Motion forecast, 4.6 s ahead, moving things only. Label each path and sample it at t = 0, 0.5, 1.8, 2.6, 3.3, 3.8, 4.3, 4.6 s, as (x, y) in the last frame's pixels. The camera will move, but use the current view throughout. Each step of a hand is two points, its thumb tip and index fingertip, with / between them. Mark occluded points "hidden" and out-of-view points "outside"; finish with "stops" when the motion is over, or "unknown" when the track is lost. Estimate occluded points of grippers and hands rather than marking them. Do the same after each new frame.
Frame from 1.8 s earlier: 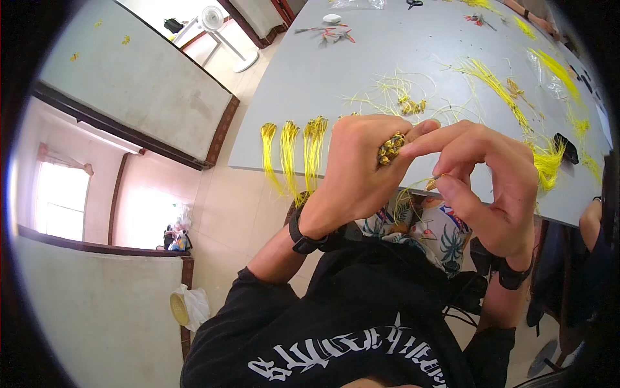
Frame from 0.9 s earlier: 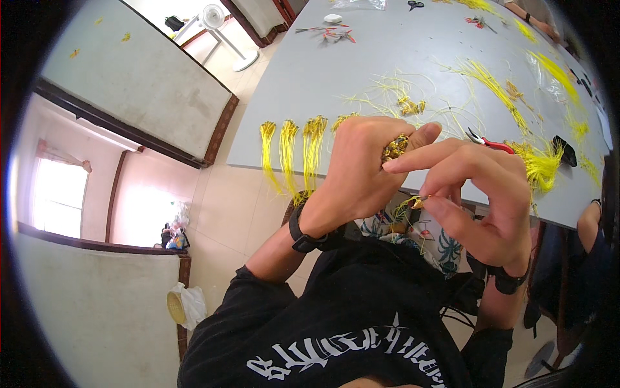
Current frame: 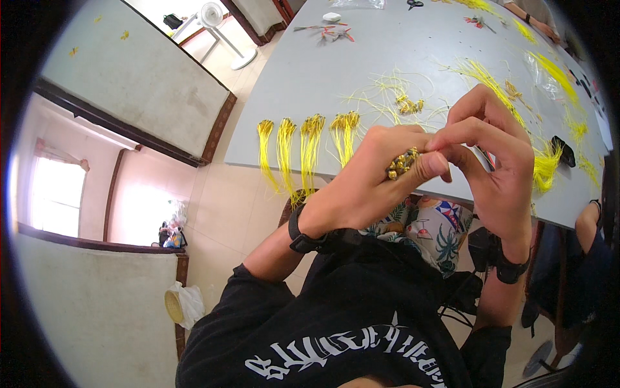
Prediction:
bundle of yellow cords with gold clasps: (402, 163) (412, 188) (338, 123) (233, 220) (276, 191) (185, 159) (197, 160) (214, 148)
single yellow cord with gold clasp: (434, 165) (428, 182) hidden hidden hidden hidden hidden hidden
left hand: (453, 165)/(447, 166) (454, 203)/(431, 219) (373, 88)/(401, 145) (101, 186)/(198, 261) (147, 139)/(230, 247) (165, 132)/(240, 241) (184, 132)/(245, 241) (219, 121)/(260, 236)
right hand: (437, 152)/(442, 142) (439, 184)/(442, 171) (404, 157)/(419, 124) (427, 148)/(421, 115) (438, 160)/(444, 156) (429, 152)/(433, 118) (444, 170)/(442, 149) (451, 145)/(449, 140)

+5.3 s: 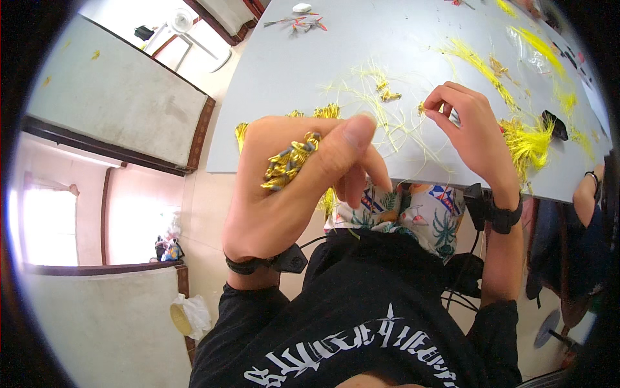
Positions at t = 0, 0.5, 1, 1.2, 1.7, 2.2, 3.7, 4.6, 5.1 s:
bundle of yellow cords with gold clasps: (291, 162) (307, 143) (347, 147) (355, 155) (340, 144) (368, 172) (307, 116) (269, 214) (173, 223)
single yellow cord with gold clasp: (421, 109) (425, 88) (409, 113) (407, 123) (406, 117) (425, 152) hidden hidden hidden
left hand: (360, 108)/(374, 188) (368, 100)/(383, 146) (387, 104)/(393, 85) (395, 113)/(400, 99) (391, 106)/(392, 94) (438, 165)/(450, 102) (342, 66)/(406, 60) (150, 147)/(252, 256) (169, 231)/(260, 310)
right hand: (434, 112)/(434, 108) (437, 99)/(420, 73) (420, 115)/(406, 96) (414, 127)/(404, 107) (419, 125)/(416, 103) (412, 141)/(451, 128) (390, 159)/(403, 135) (450, 104)/(439, 91) (445, 115)/(433, 97)

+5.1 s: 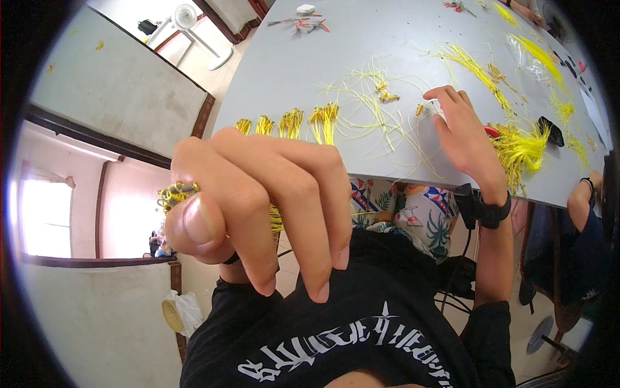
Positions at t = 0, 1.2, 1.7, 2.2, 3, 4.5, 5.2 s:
bundle of yellow cords with gold clasps: (178, 195) (216, 186) (245, 174) (370, 157) (357, 156) (369, 138) (387, 167)
single yellow cord with gold clasp: (419, 110) (420, 117) (418, 119) (421, 124) (439, 133) (565, 264) (426, 171)
left hand: (179, 193)/(257, 293) (244, 167)/(299, 260) (316, 133)/(345, 225) (416, 136)/(431, 151) (419, 153)/(437, 168) (429, 121)/(446, 143) (431, 169)/(430, 196)
right hand: (442, 117)/(431, 100) (424, 121)/(429, 116) (426, 117)/(432, 109) (429, 127)/(439, 116) (443, 126)/(450, 121) unknown

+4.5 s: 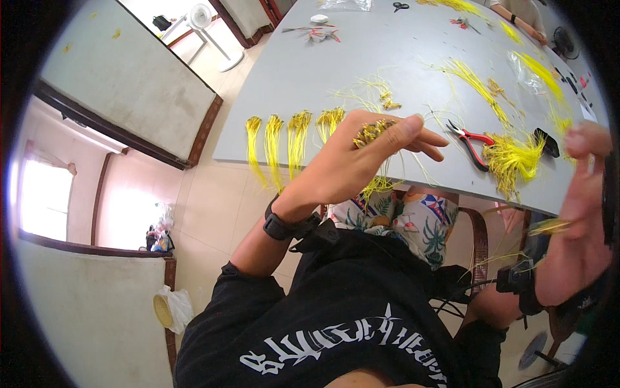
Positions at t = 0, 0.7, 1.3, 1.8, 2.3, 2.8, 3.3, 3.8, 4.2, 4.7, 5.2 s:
bundle of yellow cords with gold clasps: (372, 133) (386, 157) (385, 180) (386, 185) (392, 184) (392, 175) (393, 163) (397, 166) (400, 167) (396, 160) (311, 114)
single yellow cord with gold clasp: (550, 227) (421, 158) hidden hidden hidden hidden hidden hidden hidden hidden hidden
left hand: (424, 117)/(441, 142) (424, 155)/(425, 188) (438, 205)/(416, 226) (419, 202)/(409, 196) (409, 205)/(413, 187) (418, 191)/(406, 190) (415, 177)/(397, 189) (421, 176)/(404, 188) (427, 176)/(412, 184) (421, 175)/(399, 192) (367, 72)/(403, 112)

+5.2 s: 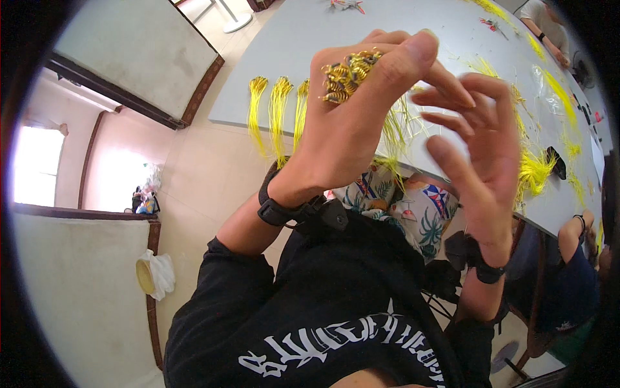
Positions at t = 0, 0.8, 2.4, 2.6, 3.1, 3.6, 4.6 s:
bundle of yellow cords with gold clasps: (351, 78) (301, 126) (399, 154) (405, 150) (406, 150) (421, 143) (389, 173)
loose tangle of yellow cords with gold clasps: (408, 81) (403, 80) (416, 53) stops
left hand: (441, 45)/(455, 101) outside/(184, 129) (422, 172)/(414, 163) (431, 184)/(420, 168) (441, 188)/(439, 174) (448, 163)/(449, 169) (367, 131)/(414, 164)
right hand: (433, 138)/(453, 76) (411, 117)/(396, 102) (431, 171)/(423, 139) (430, 164)/(427, 144) (422, 161)/(417, 141) (436, 133)/(437, 124) (404, 161)/(404, 150)

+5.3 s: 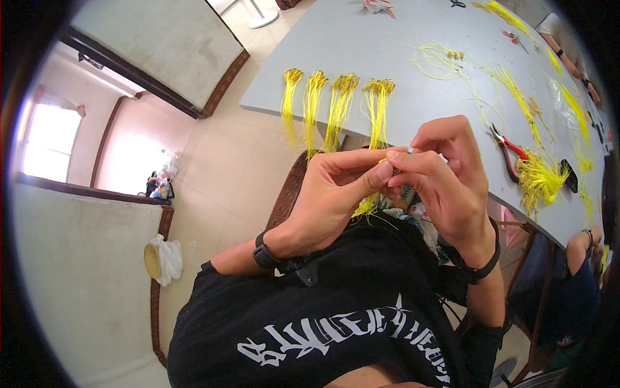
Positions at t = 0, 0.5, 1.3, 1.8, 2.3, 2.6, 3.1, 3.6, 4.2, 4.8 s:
bundle of yellow cords with gold clasps: (384, 173) (309, 148) (264, 76) (267, 78) (269, 80) (264, 82) stops
left hand: (386, 165)/(404, 151) (291, 140)/(316, 130) (273, 74)/(265, 66) (281, 75)/(267, 70) (283, 78)/(276, 69) (274, 78)/(273, 72) (258, 63)/(251, 50) (542, 65)/(530, 51) (526, 121)/(530, 118) (534, 110)/(535, 109)
right hand: (395, 173)/(401, 154) (361, 170)/(356, 129) (380, 197)/(383, 186) (398, 203)/(397, 188) (438, 251)/(435, 228) (445, 322)/(438, 311) (465, 317)/(462, 294) (456, 311)/(415, 308) (466, 320)/(461, 290) (475, 271)/(471, 242)

